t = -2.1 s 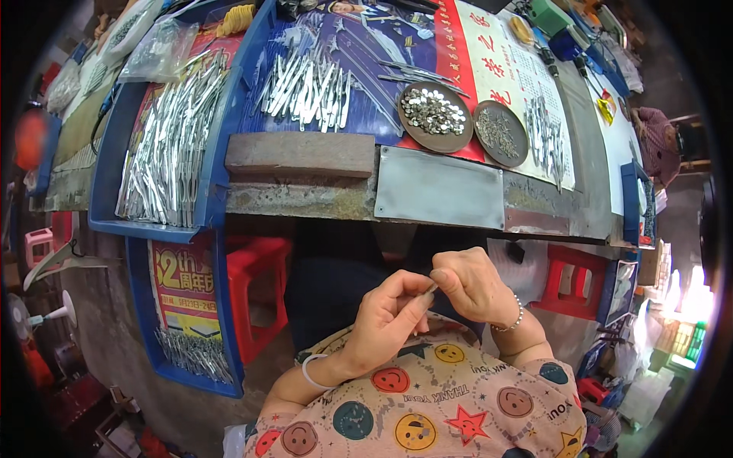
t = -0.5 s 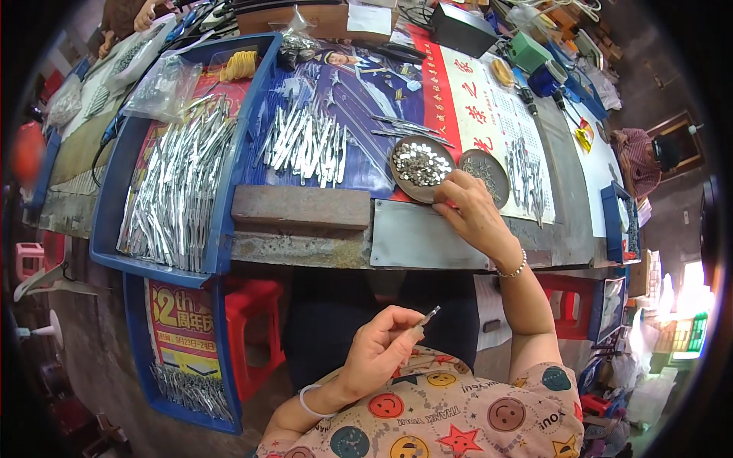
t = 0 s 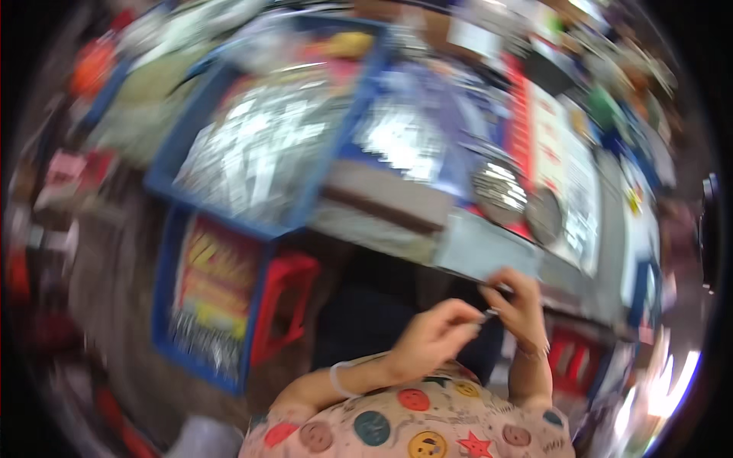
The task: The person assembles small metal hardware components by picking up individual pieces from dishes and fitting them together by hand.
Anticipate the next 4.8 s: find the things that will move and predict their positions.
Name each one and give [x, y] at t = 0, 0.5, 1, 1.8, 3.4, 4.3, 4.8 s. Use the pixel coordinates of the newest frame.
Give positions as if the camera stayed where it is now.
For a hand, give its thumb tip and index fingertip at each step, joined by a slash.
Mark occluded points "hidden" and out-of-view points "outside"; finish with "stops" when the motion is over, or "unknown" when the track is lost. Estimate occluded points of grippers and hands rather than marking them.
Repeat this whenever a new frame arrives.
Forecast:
slim metal tweezer-like piece: [484, 317] hidden hidden [452, 305] [487, 326] [502, 319] [505, 332]
left hand: [474, 330]/[481, 319] [489, 331]/[493, 316] [482, 318]/[485, 294] [447, 319]/[449, 311] [476, 339]/[487, 322] [482, 332]/[496, 319] [489, 342]/[502, 330]
right hand: [487, 292]/[491, 287] [389, 294]/[391, 287] [370, 295]/[370, 288] [470, 314]/[474, 307] [490, 330]/[493, 325] [502, 318]/[502, 325] [502, 331]/[501, 334]

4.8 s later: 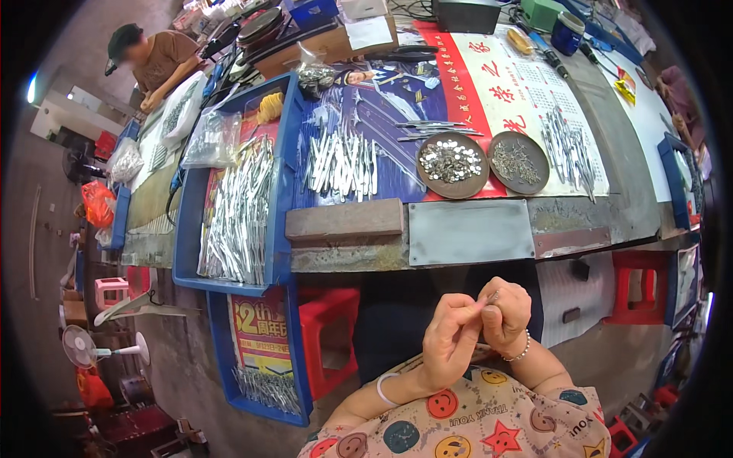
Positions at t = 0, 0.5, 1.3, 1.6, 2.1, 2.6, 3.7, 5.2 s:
slim metal tweezer-like piece: [487, 303] [487, 302] [481, 313] [477, 315] [470, 319] [465, 313] [460, 316] [456, 312]
left hand: [474, 319]/[481, 304] [478, 318]/[481, 306] [469, 328]/[468, 322] [472, 324]/[474, 310] [465, 334]/[459, 326] [463, 326]/[458, 315] [458, 331]/[449, 324] [455, 328]/[445, 318]
right hand: [478, 306]/[487, 307] [500, 283]/[519, 257] [486, 278]/[498, 256] [496, 291]/[497, 278] [478, 292]/[486, 287] [455, 322]/[464, 322] [447, 317]/[460, 302] [446, 325]/[466, 306]

